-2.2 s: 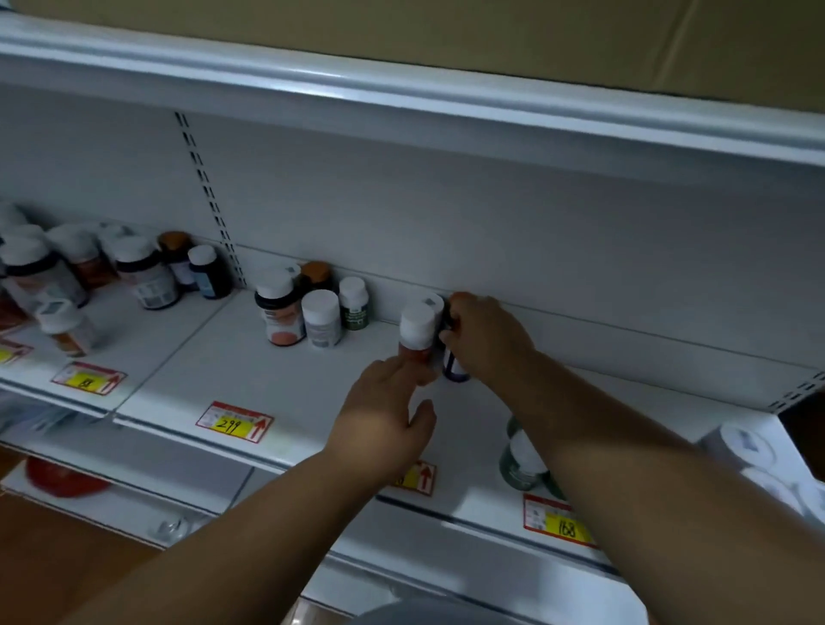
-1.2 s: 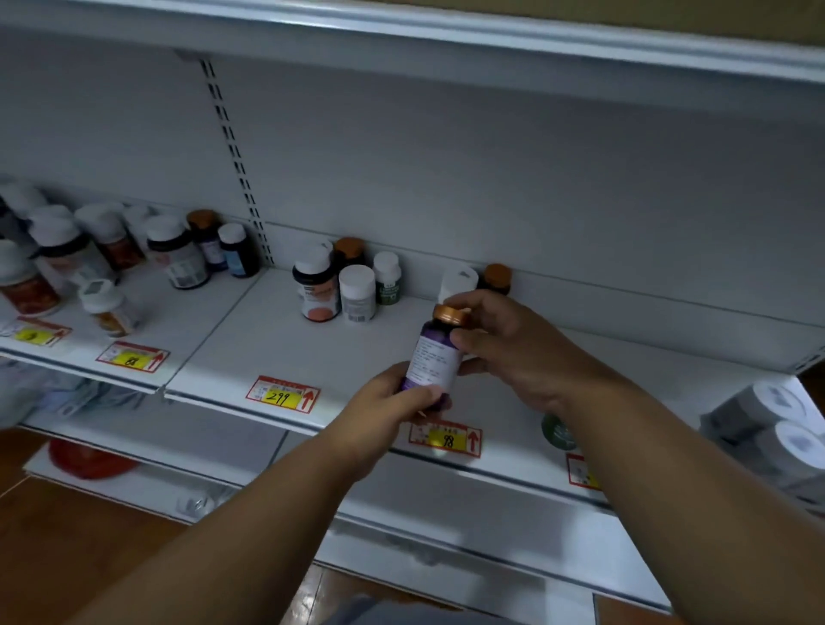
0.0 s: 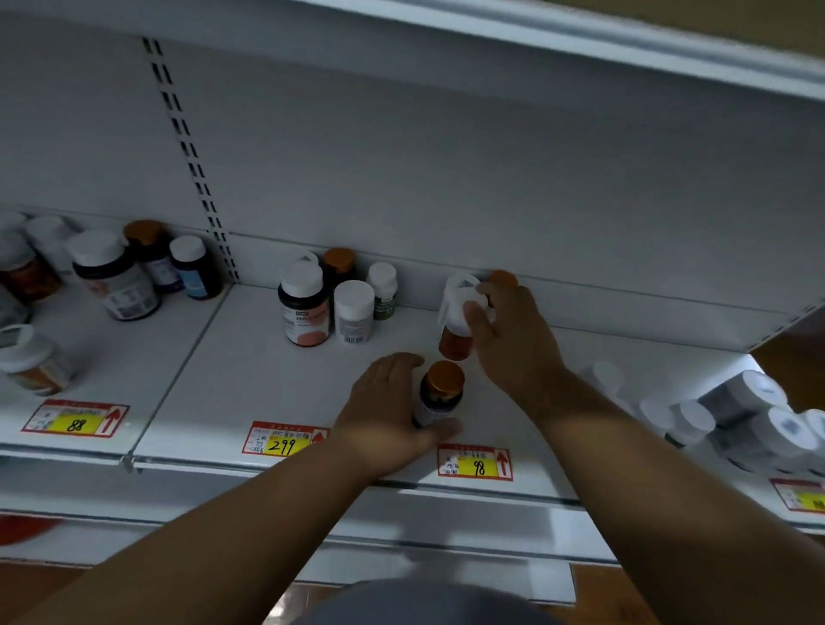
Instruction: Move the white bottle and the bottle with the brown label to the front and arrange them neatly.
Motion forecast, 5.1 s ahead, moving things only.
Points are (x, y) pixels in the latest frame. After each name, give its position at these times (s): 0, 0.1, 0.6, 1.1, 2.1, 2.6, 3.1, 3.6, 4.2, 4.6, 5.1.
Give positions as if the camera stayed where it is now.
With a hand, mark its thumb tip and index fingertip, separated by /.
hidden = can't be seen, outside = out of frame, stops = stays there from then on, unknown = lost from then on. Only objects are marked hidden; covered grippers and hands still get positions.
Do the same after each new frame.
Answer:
white bottle with red label: (460, 325) (458, 323) (493, 303) (363, 382) outside outside outside outside stops
purple bottle with brown cap: (500, 286) (500, 286) (500, 286) (500, 286) (500, 286) (500, 286) (500, 286) (500, 286) (500, 286) (500, 286) (488, 307)
left hand: (458, 422)/(421, 354) (461, 407)/(420, 336) (468, 349)/(432, 296) (307, 475)/(312, 394) outside outside outside outside (202, 453)/(215, 391) (364, 390)/(374, 343) (459, 391)/(461, 352)
right hand: (468, 303)/(474, 293) (459, 316)/(469, 287) (523, 261)/(518, 253) (311, 341)/(342, 322) outside outside outside outside (203, 407)/(246, 360) (446, 339)/(459, 306) (485, 300)/(495, 288)

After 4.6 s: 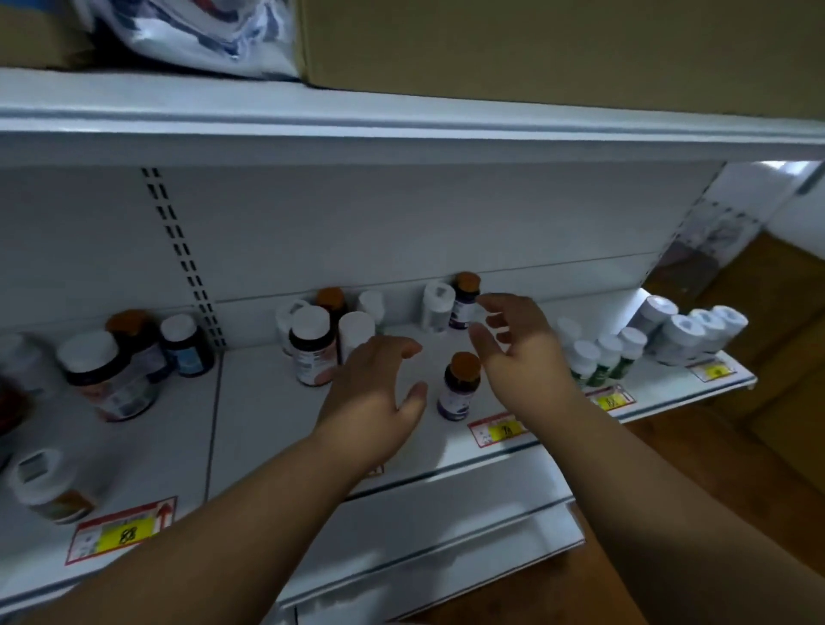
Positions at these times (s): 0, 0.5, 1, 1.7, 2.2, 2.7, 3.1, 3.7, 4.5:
purple bottle with brown cap: (464, 300) (461, 303) (486, 352) (490, 379) stops
white bottle with brown label: (437, 307) (437, 307) (437, 307) (437, 307) (434, 307) (439, 290) (491, 329) (716, 380) (787, 411)
left hand: (421, 386)/(415, 347) (481, 368)/(470, 338) (477, 377)/(467, 347) (476, 397)/(471, 357) (488, 349)/(449, 319) (431, 329)/(410, 321) (451, 345)/(449, 340) (762, 414)/(704, 382) outside/(764, 415)
right hand: (475, 325)/(477, 298) (462, 297)/(466, 285) (491, 336)/(483, 318) (494, 375)/(481, 344) (442, 310)/(433, 287) (450, 268)/(451, 267) (490, 297)/(464, 296) (743, 348)/(712, 351) (803, 364)/(762, 364)

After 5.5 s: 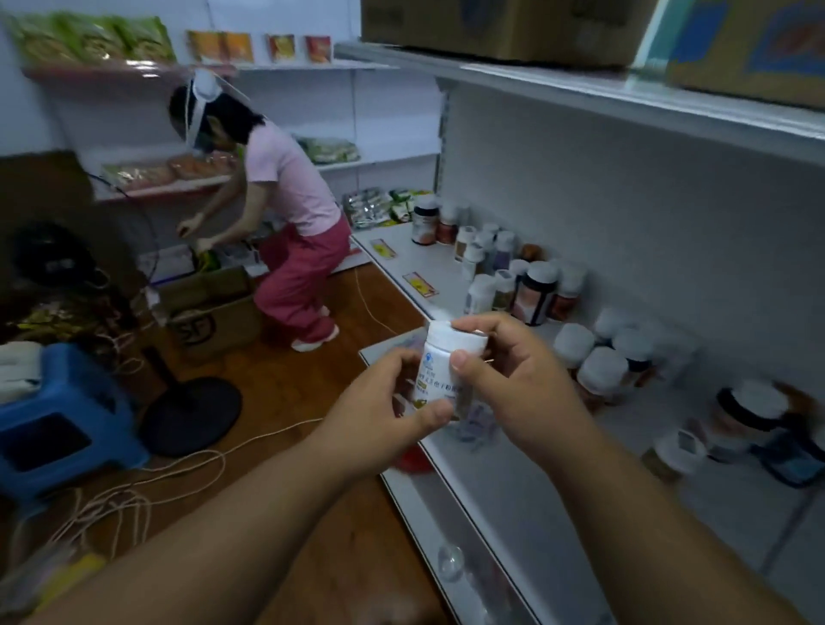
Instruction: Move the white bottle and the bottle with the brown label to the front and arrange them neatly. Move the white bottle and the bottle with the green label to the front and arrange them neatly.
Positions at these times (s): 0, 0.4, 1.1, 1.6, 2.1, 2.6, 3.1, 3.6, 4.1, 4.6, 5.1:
white bottle with brown label: (446, 370) (362, 263) (375, 211) (381, 214) (377, 206) (355, 186) hidden hidden hidden hidden hidden
left hand: (455, 405)/(438, 356) (370, 288)/(365, 268) (378, 236)/(383, 215) (384, 244)/(398, 221) (379, 239)/(394, 218) (367, 238)/(383, 219) (471, 454)/(519, 432) outside outside outside outside
right hand: (452, 358)/(450, 333) (367, 259)/(367, 244) (376, 215)/(382, 202) (381, 225)/(390, 212) (376, 218)/(390, 205) (384, 220)/(402, 209) (499, 446)/(537, 441) outside outside outside outside

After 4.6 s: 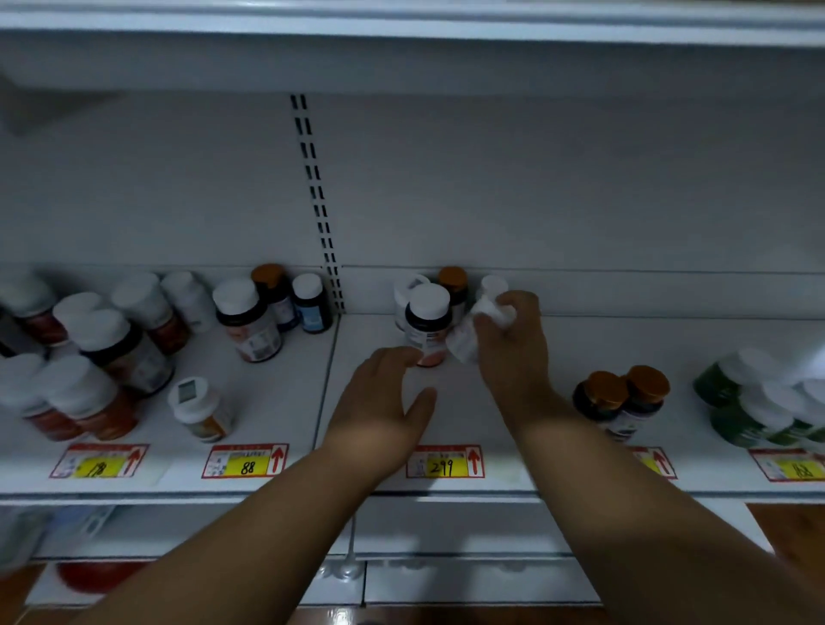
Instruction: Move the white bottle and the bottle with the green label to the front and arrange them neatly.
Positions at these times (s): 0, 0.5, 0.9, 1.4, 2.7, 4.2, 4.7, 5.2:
white bottle with gray label: (478, 330) (469, 387) (589, 466) outside outside outside outside hidden
left hand: (429, 389)/(430, 356) (435, 435)/(444, 412) (524, 475)/(575, 495) outside outside outside outside/(770, 402) (584, 398)/(533, 360)
right hand: (480, 312)/(493, 304) (471, 336)/(472, 334) (618, 470)/(639, 444) outside outside outside outside (537, 307)/(522, 277)

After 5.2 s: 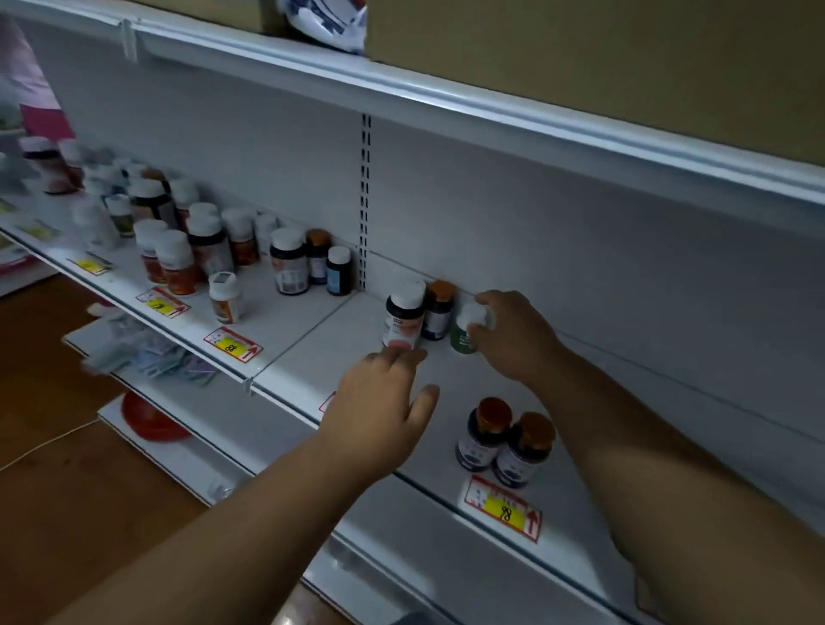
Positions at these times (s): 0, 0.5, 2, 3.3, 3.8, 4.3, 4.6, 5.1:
white bottle with green label: (469, 327) (467, 333) (752, 466) hidden hidden hidden hidden hidden
dark bottle with white cap and pink label: (405, 316) (405, 316) (405, 316) (405, 316) (395, 319) (353, 324) (333, 331) (332, 339)
left hand: (436, 380)/(424, 344) (393, 351)/(392, 324) (724, 540)/(697, 455) (495, 375)/(480, 341) (358, 309)/(357, 277) (350, 354)/(352, 332) (335, 367)/(332, 340) (331, 369)/(330, 344)
right hand: (469, 322)/(475, 298) (462, 317)/(470, 305) (796, 450)/outside (531, 334)/(527, 341) (386, 310)/(398, 291) (345, 290)/(355, 279) (309, 314)/(336, 296) (310, 338)/(344, 301)

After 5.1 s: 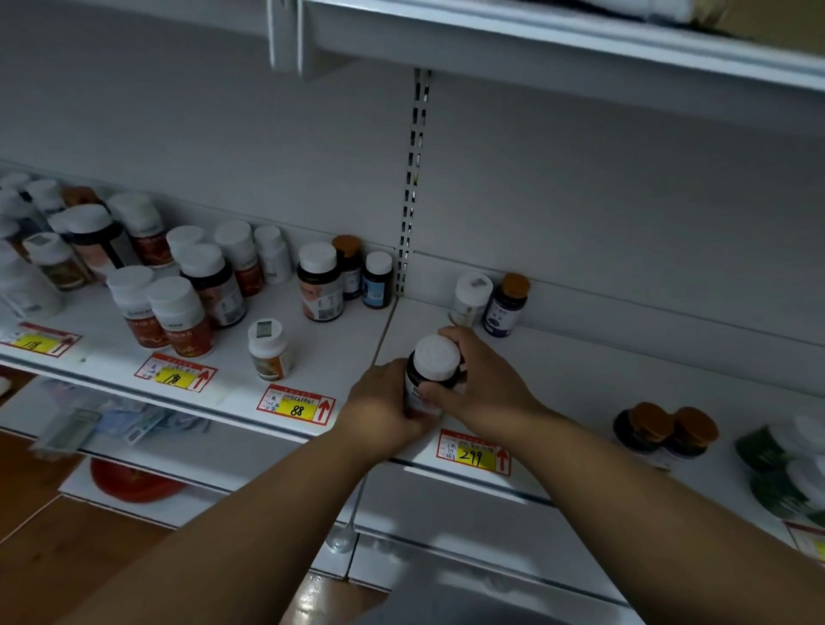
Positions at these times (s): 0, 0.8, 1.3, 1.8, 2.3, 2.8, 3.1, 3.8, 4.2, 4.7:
white bottle with brown label: (469, 300) (463, 313) (529, 317) (567, 336) (482, 412) outside outside outside outside outside
left hand: (438, 409)/(418, 377) (455, 379)/(418, 312) (528, 360)/(485, 296) (588, 384)/(562, 347) (536, 480)/(489, 420) outside outside outside outside outside
right hand: (418, 385)/(436, 329) (459, 315)/(469, 284) (549, 250)/(540, 281) (597, 296)/(586, 287) (495, 390)/(476, 368) outside outside outside outside outside

